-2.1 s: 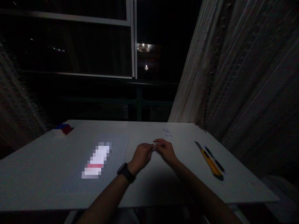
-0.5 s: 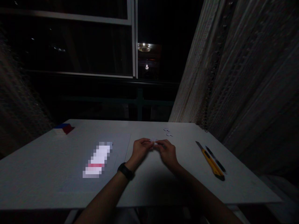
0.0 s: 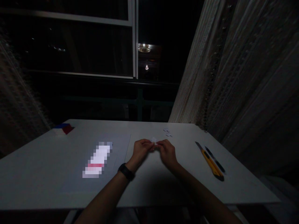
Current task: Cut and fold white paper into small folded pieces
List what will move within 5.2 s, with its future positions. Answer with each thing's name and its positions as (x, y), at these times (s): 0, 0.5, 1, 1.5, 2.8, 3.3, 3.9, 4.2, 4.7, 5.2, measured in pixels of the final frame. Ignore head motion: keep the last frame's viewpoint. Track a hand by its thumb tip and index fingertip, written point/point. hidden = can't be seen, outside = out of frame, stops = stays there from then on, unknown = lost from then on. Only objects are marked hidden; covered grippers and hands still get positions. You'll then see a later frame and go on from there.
small folded white paper piece: (154, 142) (155, 143) (155, 144) (157, 143) (159, 147) (159, 147) (157, 147) stops
left hand: (156, 144)/(152, 144) (157, 147)/(153, 143) (156, 147)/(153, 146) (156, 144)/(156, 145) (155, 148)/(156, 146) (159, 149)/(158, 147) (156, 145)/(155, 146) (156, 146)/(154, 147) (156, 147)/(155, 148) (153, 149)/(154, 150)
right hand: (159, 145)/(156, 145) (158, 145)/(157, 146) (157, 147)/(159, 145) (158, 145)/(162, 141) (160, 143)/(162, 143) (159, 142)/(162, 144) (159, 142)/(161, 144) (158, 142)/(161, 144) (158, 142)/(161, 144) (157, 145)/(161, 147)

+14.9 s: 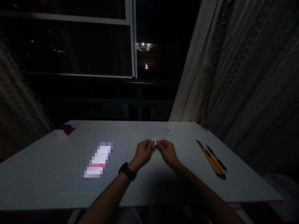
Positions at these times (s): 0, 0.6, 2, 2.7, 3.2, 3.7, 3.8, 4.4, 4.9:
small folded white paper piece: (155, 142) (155, 141) (154, 149) hidden hidden hidden hidden hidden hidden
black pen: (217, 157) (217, 157) (217, 157) (212, 154) (185, 125) (161, 133) (160, 135) (157, 137) (157, 136)
left hand: (154, 142)/(154, 148) (152, 140)/(154, 149) (150, 144)/(152, 144) (157, 163)/(162, 158) (157, 163)/(162, 155) (159, 162)/(163, 154) (159, 162)/(162, 156) stops
right hand: (157, 142)/(157, 145) (158, 141)/(158, 145) (217, 153)/(218, 151) (210, 152)/(206, 149) (179, 130)/(179, 127) (155, 141)/(154, 143) (154, 140)/(154, 144) (151, 143)/(152, 146) (152, 143)/(152, 144)

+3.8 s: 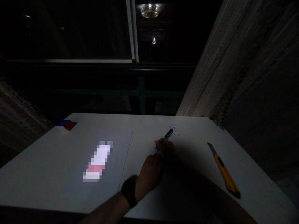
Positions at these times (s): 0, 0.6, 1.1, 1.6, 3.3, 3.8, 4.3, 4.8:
black pen: (164, 139) (161, 141) (160, 141) (160, 141) (162, 141) (162, 141) (163, 141) (165, 145)
right hand: (156, 142)/(157, 146) (154, 144)/(155, 147) (155, 146)/(154, 147) (154, 147)/(154, 148) (157, 147)/(157, 147) (157, 146)/(157, 147) (157, 144)/(158, 147) (164, 140)/(163, 141)

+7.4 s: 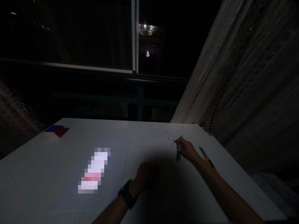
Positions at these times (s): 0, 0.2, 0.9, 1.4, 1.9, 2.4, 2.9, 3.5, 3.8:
small folded white paper piece: (173, 144) (174, 144) (170, 141) (165, 136) stops
small folded white paper piece: (171, 138) (171, 138) (168, 135) (163, 131) stops
small folded white paper piece: (168, 133) (168, 133) (168, 133) (162, 127) stops
black pen: (179, 149) (180, 148) (175, 145) (168, 140) (202, 146) (221, 167) (218, 171) stops
left hand: (158, 169)/(156, 174) (158, 170)/(156, 175) (158, 170)/(156, 174) (158, 170)/(156, 174) (158, 170)/(156, 175) (159, 169)/(156, 173) (119, 179)/(115, 181) (98, 182)/(85, 173) (103, 170)/(97, 161)
right hand: (178, 147)/(178, 145) (179, 146)/(179, 144) (173, 143)/(173, 141) (168, 138)/(168, 135) (204, 139)/(202, 139) (214, 160)/(215, 161) (181, 148)/(182, 145) (119, 147)/(123, 141) (119, 149)/(122, 143)

